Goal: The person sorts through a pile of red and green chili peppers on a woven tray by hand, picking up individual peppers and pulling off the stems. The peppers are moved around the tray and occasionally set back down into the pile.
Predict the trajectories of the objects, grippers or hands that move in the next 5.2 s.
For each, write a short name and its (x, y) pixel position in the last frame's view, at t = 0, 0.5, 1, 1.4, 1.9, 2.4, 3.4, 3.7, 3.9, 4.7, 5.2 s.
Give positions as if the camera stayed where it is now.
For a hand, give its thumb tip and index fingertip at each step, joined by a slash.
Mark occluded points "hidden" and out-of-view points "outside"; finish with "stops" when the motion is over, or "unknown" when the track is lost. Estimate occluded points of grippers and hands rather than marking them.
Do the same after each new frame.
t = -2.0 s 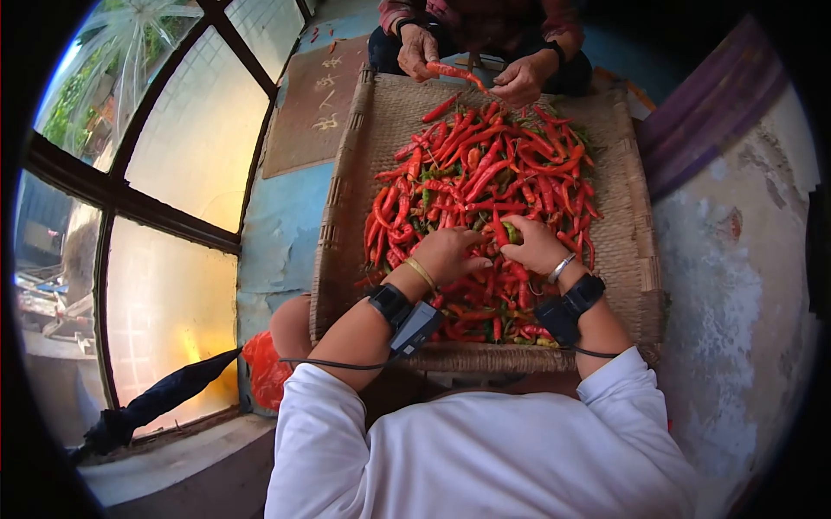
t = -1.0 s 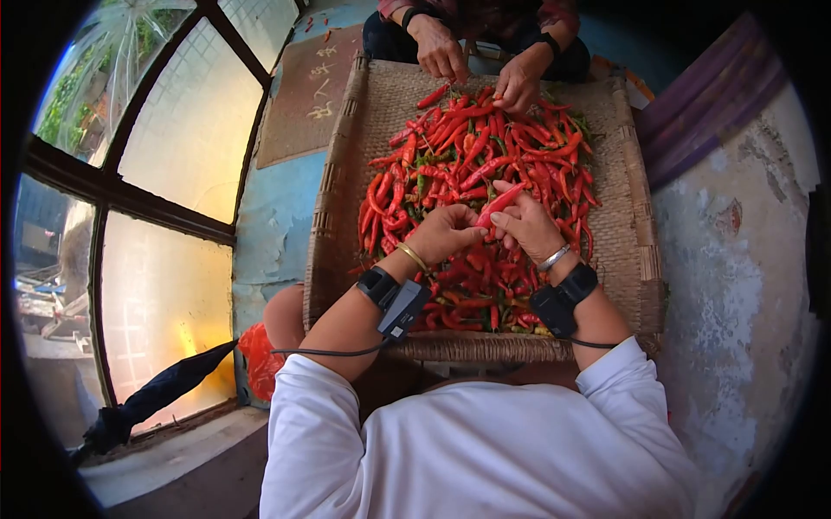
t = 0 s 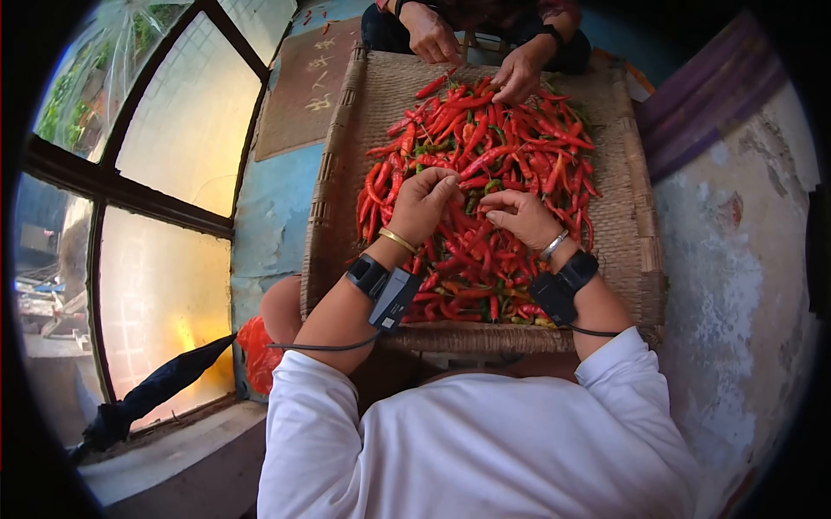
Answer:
curved red chili pepper: hidden hidden hidden hidden (479, 229) (516, 199) hidden hidden hidden hidden hidden
tapered red chili pepper: hidden hidden hidden hidden hidden hidden (485, 246) (466, 181) (435, 79) (436, 97) (436, 97)
left hand: (453, 178)/(460, 182) (437, 166)/(445, 171) (445, 217)/(440, 200) (446, 237)/(438, 227) (470, 236)/(467, 224) (478, 244)/(473, 228) (484, 253)/(483, 242) (455, 213)/(437, 209) (431, 121)/(411, 108) (466, 204)/(466, 192) (479, 197)/(477, 195)
right hand: (488, 214)/(481, 201) (492, 219)/(490, 231) (499, 230)/(497, 231) (486, 259)/(485, 257) (484, 252)/(490, 238) (540, 219)/(543, 227) (492, 248)/(491, 249) (535, 201)/(527, 202) (523, 213)/(517, 216) (510, 220)/(505, 218) (514, 206)/(515, 198)

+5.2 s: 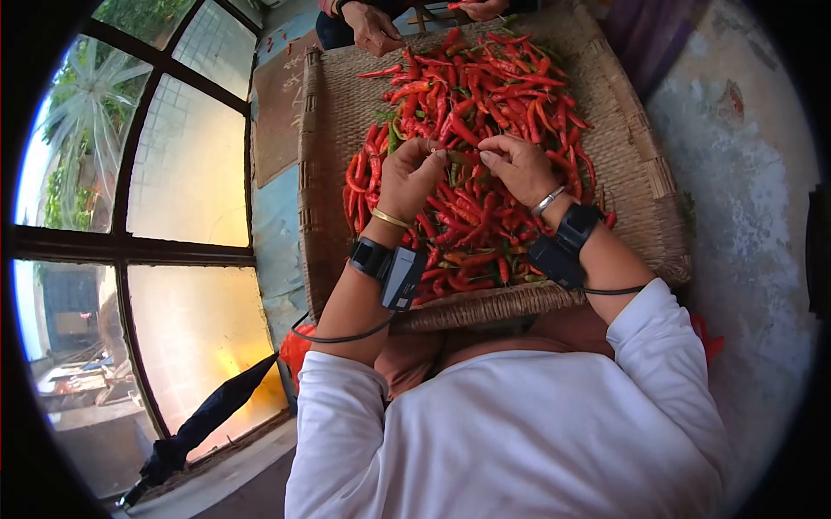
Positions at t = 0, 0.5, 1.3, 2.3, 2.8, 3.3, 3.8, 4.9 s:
small olive-green chili pepper: (462, 156) (488, 142) (484, 163) (355, 105) stops
slender orange-red chili pepper: hidden hidden hidden (473, 177) (473, 177) (481, 172) (457, 163) hidden
left hand: (442, 155)/(442, 154) (454, 153)/(454, 152) (483, 198)/(473, 208) (441, 178)/(437, 167) (446, 165)/(438, 158) (463, 183)/(458, 178) (429, 165)/(433, 164) (445, 203)/(445, 193)
right hand: (484, 154)/(485, 146) (484, 153)/(483, 161) (488, 150)/(488, 164) (485, 170)/(484, 175) (486, 170)/(484, 174) (486, 176)/(485, 170) (481, 186)/(483, 179) (498, 209)/(478, 199)

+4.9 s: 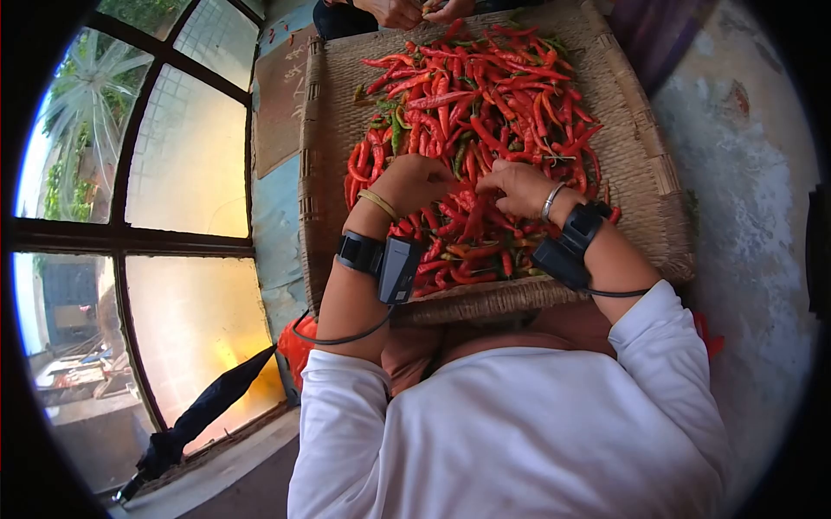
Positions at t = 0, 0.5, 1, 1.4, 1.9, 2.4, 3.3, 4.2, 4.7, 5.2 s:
left hand: (449, 192)/(449, 182) (445, 151)/(433, 137) (465, 172)/(465, 165) (403, 124)/(385, 115) (468, 206)/(477, 193) (466, 188)/(469, 178) (476, 213)/(481, 200) (402, 123)/(397, 117) (474, 220)/(477, 209) (492, 190)/(495, 174)
right hand: (502, 201)/(482, 190) (496, 205)/(491, 194) (486, 180)/(494, 189) (487, 178)/(492, 183) (485, 188)/(492, 190) (484, 188)/(492, 195) (494, 201)/(493, 196) (494, 187)/(499, 184) (492, 177)/(492, 173) (502, 141)/(496, 146)

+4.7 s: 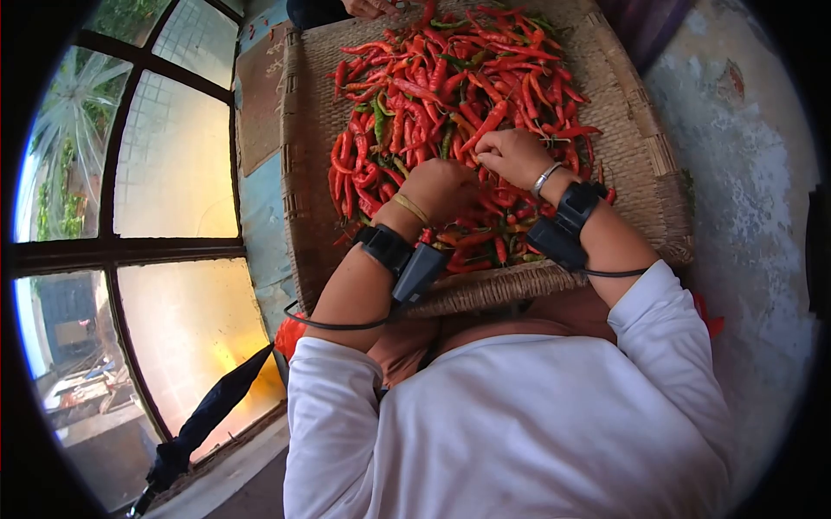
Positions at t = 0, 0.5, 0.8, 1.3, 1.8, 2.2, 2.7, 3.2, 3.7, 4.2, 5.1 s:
red chili pepper: (488, 125) (487, 132) (466, 105) (452, 85) (452, 85) (452, 85) (452, 85) (452, 85) hidden hidden hidden
long bright red chili pepper: hidden hidden hidden hidden hidden hidden (353, 148) (419, 146) (417, 134) stops
short red chili pepper: hidden hidden hidden hidden hidden hidden hidden hidden (475, 139) (467, 155) hidden
left hand: (464, 207)/(467, 196) (482, 175)/(484, 159) (452, 141)/(454, 128) (369, 120)/(365, 115) (411, 151)/(420, 123) (343, 147)/(334, 121) (367, 164)/(350, 145) (421, 165)/(415, 131) (462, 174)/(460, 145) (452, 161)/(444, 145) (455, 195)/(435, 185)
right hand: (481, 162)/(481, 158) (490, 124)/(484, 129) (498, 106)/(489, 113) (483, 125)/(480, 134) (479, 142)/(480, 153) (481, 145)/(481, 157) (475, 153)/(477, 164) (474, 158)/(477, 165) (469, 145)/(472, 158) (467, 143)/(468, 149) (468, 175)/(474, 179)

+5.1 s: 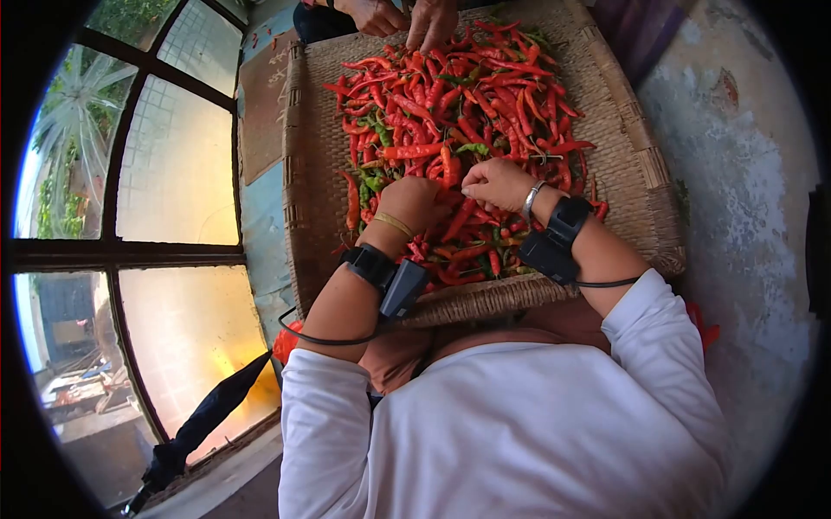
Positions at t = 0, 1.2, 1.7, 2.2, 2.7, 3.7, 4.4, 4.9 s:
left hand: (450, 209)/(431, 199) (412, 153)/(422, 160) (469, 217)/(457, 199) (468, 212)/(457, 205) (454, 206)/(451, 210) (455, 212)/(442, 199) (472, 210)/(468, 216) (373, 115)/(381, 109)
right hand: (463, 189)/(468, 194) (481, 137)/(475, 156) (471, 193)/(473, 190) (469, 196)/(472, 194) (474, 212)/(476, 202) (473, 203)/(475, 195) (466, 163)/(471, 175) (470, 152)/(469, 161)

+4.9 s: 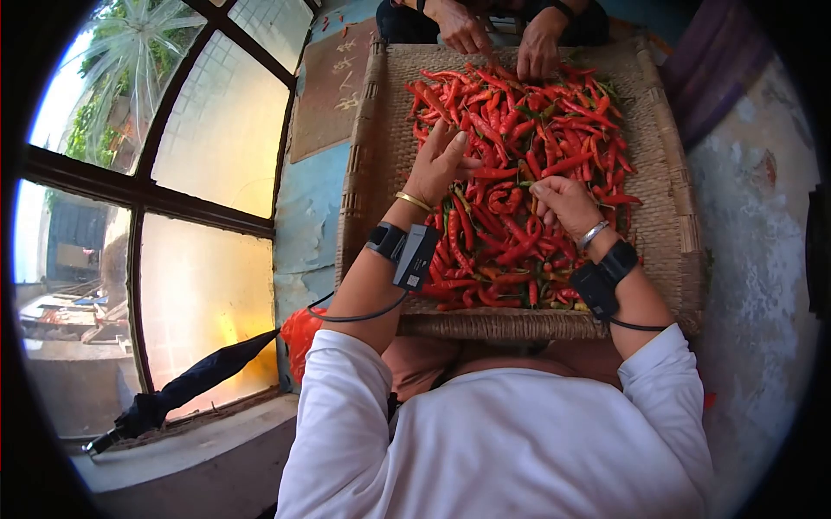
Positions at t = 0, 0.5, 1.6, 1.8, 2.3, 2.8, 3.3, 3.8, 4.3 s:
stubby orange-red chili pepper: hidden hidden hidden (516, 198) (514, 203) (533, 192) (537, 202) hidden hidden
long straight red chili pepper: hidden hidden hidden hidden hidden hidden hidden (537, 192) (547, 222)
left hand: (459, 129)/(464, 124) (516, 254)/(520, 241) (452, 135)/(456, 132) (499, 206)/(500, 190) (502, 215)/(503, 200) (511, 210)/(506, 208) (505, 236)/(508, 227) (523, 219)/(520, 212) (513, 254)/(514, 239)
right hand: (536, 185)/(532, 193) (530, 212)/(532, 211) (540, 187)/(536, 193) (531, 203)/(529, 207) (525, 215)/(526, 214) (535, 202)/(539, 208) (540, 209)/(543, 213) (547, 185)/(536, 184) (543, 199)/(549, 212)

